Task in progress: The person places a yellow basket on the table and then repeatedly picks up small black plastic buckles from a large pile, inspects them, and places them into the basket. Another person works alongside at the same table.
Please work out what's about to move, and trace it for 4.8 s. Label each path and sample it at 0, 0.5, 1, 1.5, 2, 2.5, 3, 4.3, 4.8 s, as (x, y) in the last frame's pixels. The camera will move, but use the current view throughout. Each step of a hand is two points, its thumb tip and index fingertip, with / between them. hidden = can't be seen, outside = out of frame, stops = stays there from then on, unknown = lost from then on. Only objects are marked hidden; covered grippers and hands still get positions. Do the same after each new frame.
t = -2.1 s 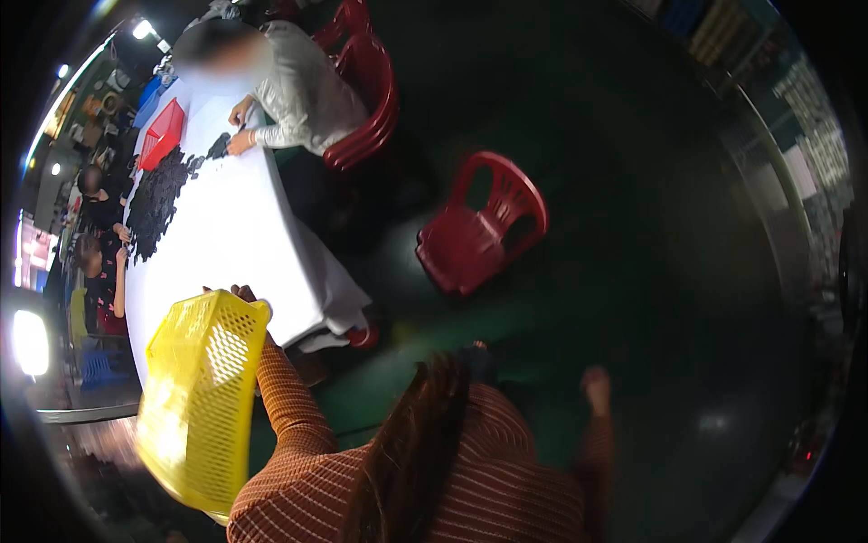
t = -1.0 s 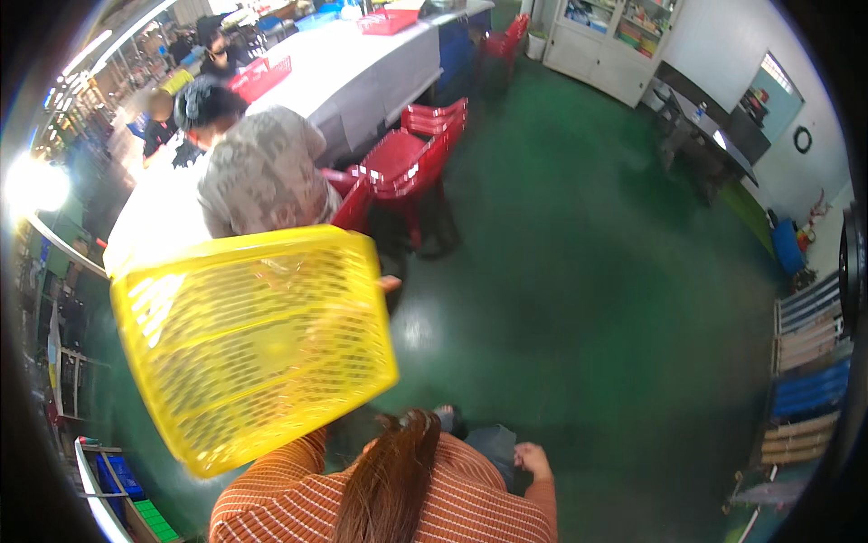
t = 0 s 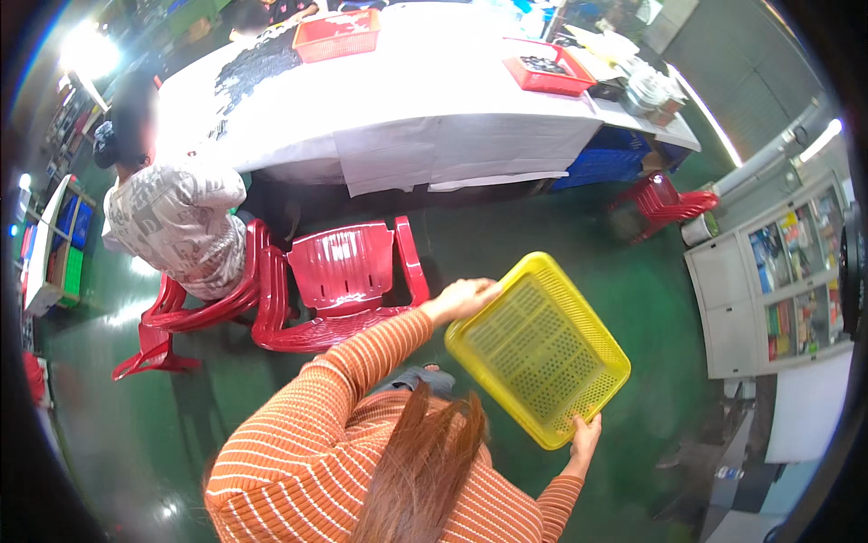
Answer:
yellow plastic basket: (538, 349) (642, 209) (505, 86) (425, 91) (422, 80) (420, 67) stops
dark red plastic armchair: (339, 285) (339, 285) (373, 282) (349, 282) (312, 226) hidden hidden hidden hidden
left hand: (499, 289)/(493, 285) (406, 287)/(384, 273) (445, 292)/(423, 275) (407, 249)/(398, 250) (372, 148)/(370, 157) (282, 99)/(283, 98) (251, 95)/(250, 96) (213, 99)/(209, 106) (227, 81)/(225, 90)
right hand: (577, 416)/(588, 403) (668, 259)/(671, 247) (557, 111)/(552, 103) (475, 89)/(474, 86) (464, 62)/(464, 49) (323, 60)/(320, 51) (310, 59)/(304, 51) (304, 53)/(314, 50) (295, 53)/(306, 49)

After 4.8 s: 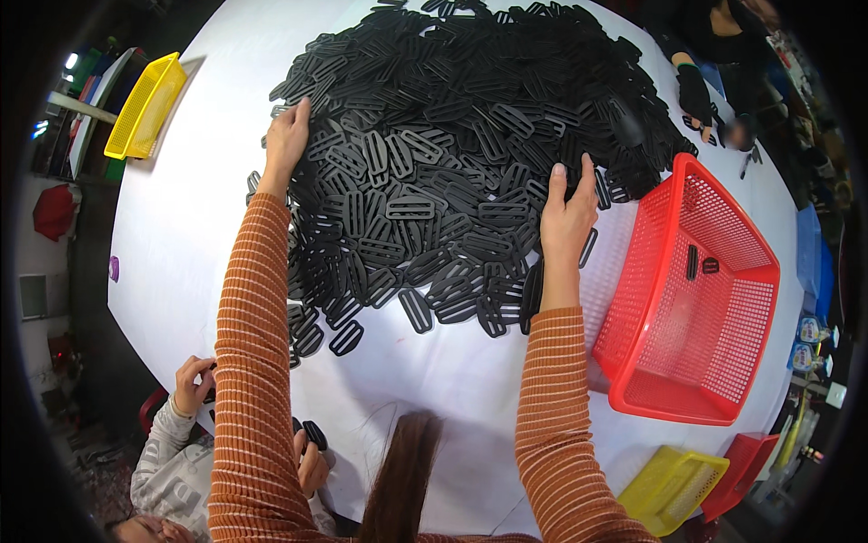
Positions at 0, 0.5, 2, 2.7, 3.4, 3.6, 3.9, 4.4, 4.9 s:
large red plastic basket: (692, 292) (692, 292) (692, 292) (692, 292) (692, 292) (692, 292) (692, 292) (692, 292) (661, 332)
bunch of black plastic buckles: (420, 210) (418, 222) (421, 393) (423, 389) (436, 370) (446, 391) (450, 417) (497, 467) (500, 463)
left hand: (305, 97)/(303, 108) (343, 99)/(334, 109) (427, 363)/(435, 341) (389, 173)/(375, 165) (444, 230)/(439, 226) (443, 299)/(439, 287) (449, 372)/(446, 360) (547, 298)/(543, 281) (538, 366)/(535, 345)
right hand: (555, 166)/(586, 158) (516, 148)/(543, 132) (452, 393)/(450, 368) (520, 195)/(552, 179) (460, 237)/(469, 209) (465, 305)/(473, 275) (470, 362)/(474, 336) (640, 418)/(674, 390) (647, 435)/(642, 426)

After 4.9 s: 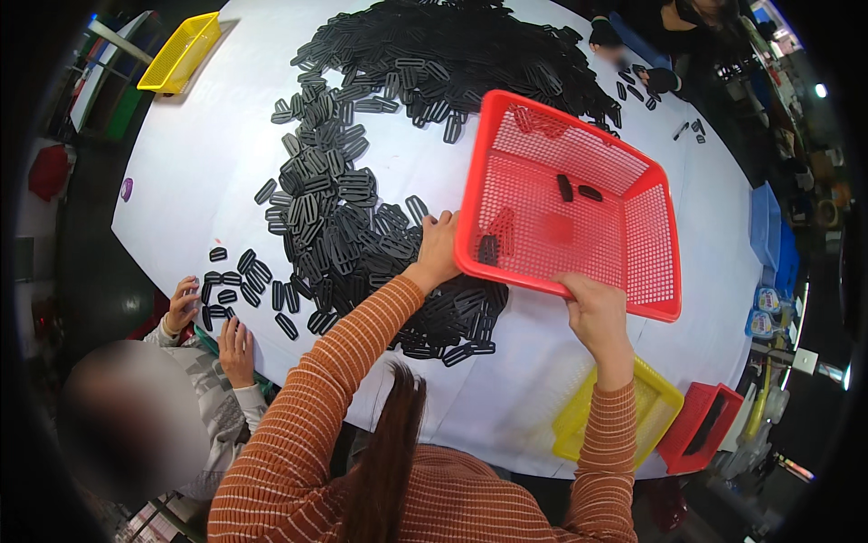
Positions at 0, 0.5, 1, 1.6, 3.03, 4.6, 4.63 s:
large red plastic basket: (570, 206) (520, 165) (526, 143) (538, 134) (527, 134) stops
bunch of black plastic buckles: (441, 299) (439, 298) (440, 295) (445, 292) (412, 289) stops
left hand: (480, 251)/(478, 232) (468, 269)/(474, 248) (466, 268)/(470, 251) (488, 249)/(489, 228) (373, 388)/(372, 373) (353, 416)/(354, 418) (354, 416)/(355, 419)
right hand: (570, 292)/(559, 273) (508, 223)/(497, 211) (499, 199)/(488, 186) (515, 181)/(504, 168) (470, 443)/(465, 439) (492, 434)/(493, 433) (492, 435)/(492, 434)

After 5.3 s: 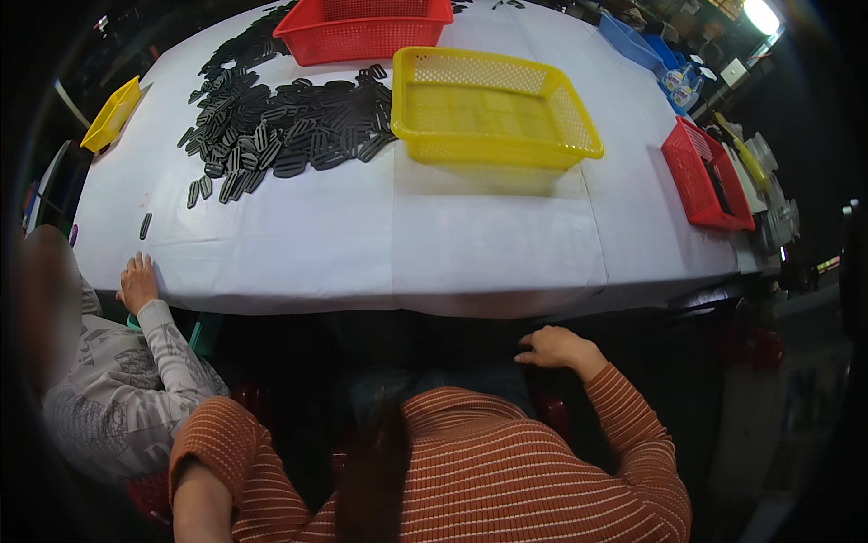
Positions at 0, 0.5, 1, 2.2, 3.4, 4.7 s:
yellow plastic basket: (494, 111) (494, 111) (494, 111) (554, 133) (436, 375) (440, 381)
bunch of black plastic buckles: (305, 125) (305, 125) (312, 144) (342, 145) stops
black plastic buckle: hidden hidden hidden (456, 170) (456, 170) (467, 236)
right hand: (517, 362)/(525, 345) (461, 195)/(450, 163) (432, 127)/(420, 107) (561, 169)/(563, 146) (539, 395)/(547, 381) (484, 245)/(480, 231)

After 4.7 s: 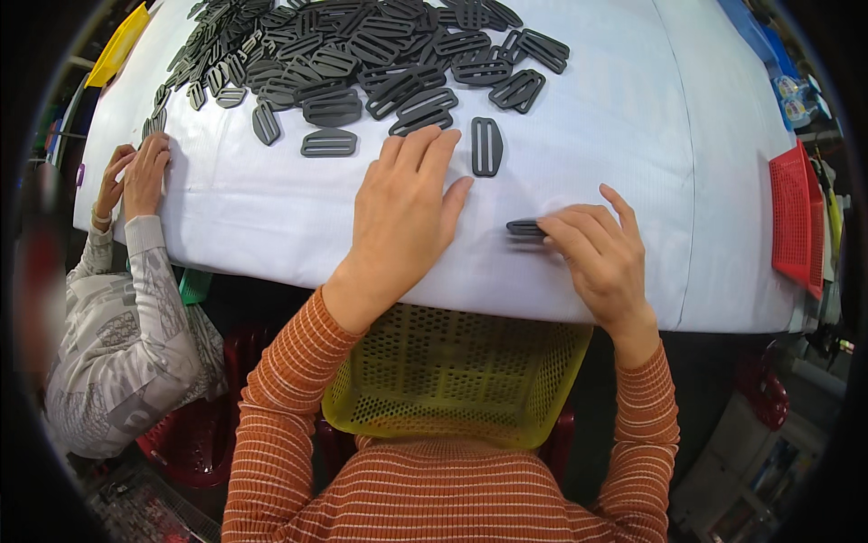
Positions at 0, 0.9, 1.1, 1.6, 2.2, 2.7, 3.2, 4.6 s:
black plastic buckle: (420, 125) (493, 181) (464, 220) (436, 286) (429, 266) (435, 268) (435, 275) (440, 245)
black plastic buckle: (517, 90) (517, 90) (517, 90) (517, 90) (517, 90) (517, 90) (517, 90) (552, 166)
black plastic buckle: (429, 105) (429, 105) (429, 105) (429, 105) (429, 105) (429, 105) (429, 105) (453, 137)
left hand: (460, 181)/(456, 134) (466, 189)/(468, 177) (436, 208)/(454, 210) (401, 291)/(416, 290) (414, 271)/(425, 281) (413, 270)/(423, 282) (416, 271)/(425, 283) (393, 180)/(430, 147)
right hand: (549, 242)/(549, 223) (536, 150)/(534, 137) (572, 407)/(561, 384) (519, 401)/(473, 355) (443, 301)/(436, 257) (439, 321)/(431, 280) (455, 287)/(448, 256) (574, 175)/(563, 154)

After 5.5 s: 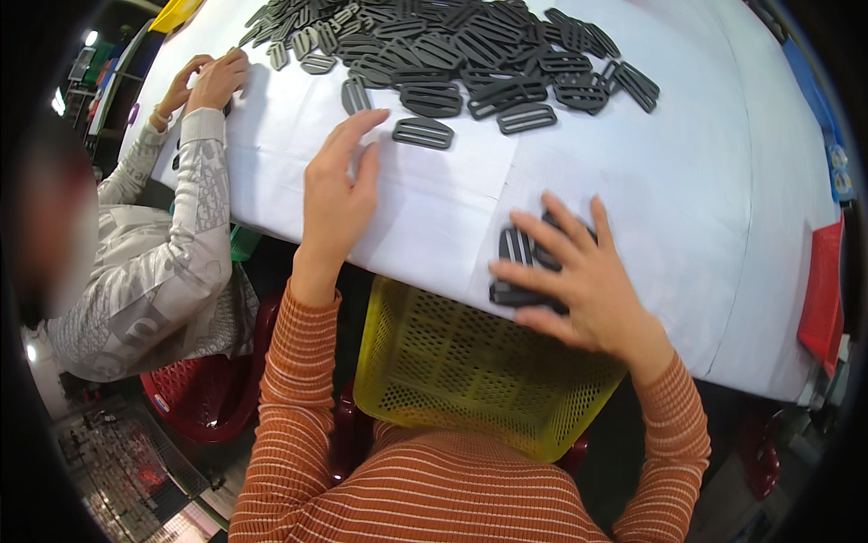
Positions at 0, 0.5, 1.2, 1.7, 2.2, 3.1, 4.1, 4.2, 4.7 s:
black plastic buckle: (522, 293) (541, 313) (541, 313) (541, 313) (541, 313) (541, 313) (541, 313) (541, 313) hidden
black plastic buckle: (422, 133) (503, 171) (544, 231) (546, 228) (532, 237) (532, 237) (532, 237) (536, 229) hidden
black plastic buckle: (526, 118) (526, 118) (526, 118) (526, 118) (535, 161) (520, 200) (520, 200) (529, 200) hidden
black plastic buckle: hidden (553, 132) (573, 149) (625, 210) (572, 181) (572, 181) (572, 181) (576, 224) hidden
black plastic buckle: hidden (528, 122) (528, 122) (528, 122) (526, 126) (542, 167) (542, 167) (548, 163) hidden
black plastic buckle: hidden (486, 115) (486, 115) (486, 115) (486, 115) (488, 166) (501, 156) (497, 155) hidden
left hand: (369, 148)/(383, 112) (479, 195)/(503, 148) (485, 209)/(509, 189) (547, 260)/(548, 216) (513, 191)/(528, 159) (445, 199)/(474, 172) (507, 220)/(510, 152) (533, 225)/(542, 154) (456, 276)/(452, 160)
right hand: (518, 322)/(497, 269) (570, 125)/(541, 96) (596, 171)/(589, 139) (660, 229)/(640, 204) (549, 135)/(540, 114) (612, 165)/(581, 145) (576, 234)/(599, 176) (559, 234)/(578, 171) (607, 204)/(601, 181)

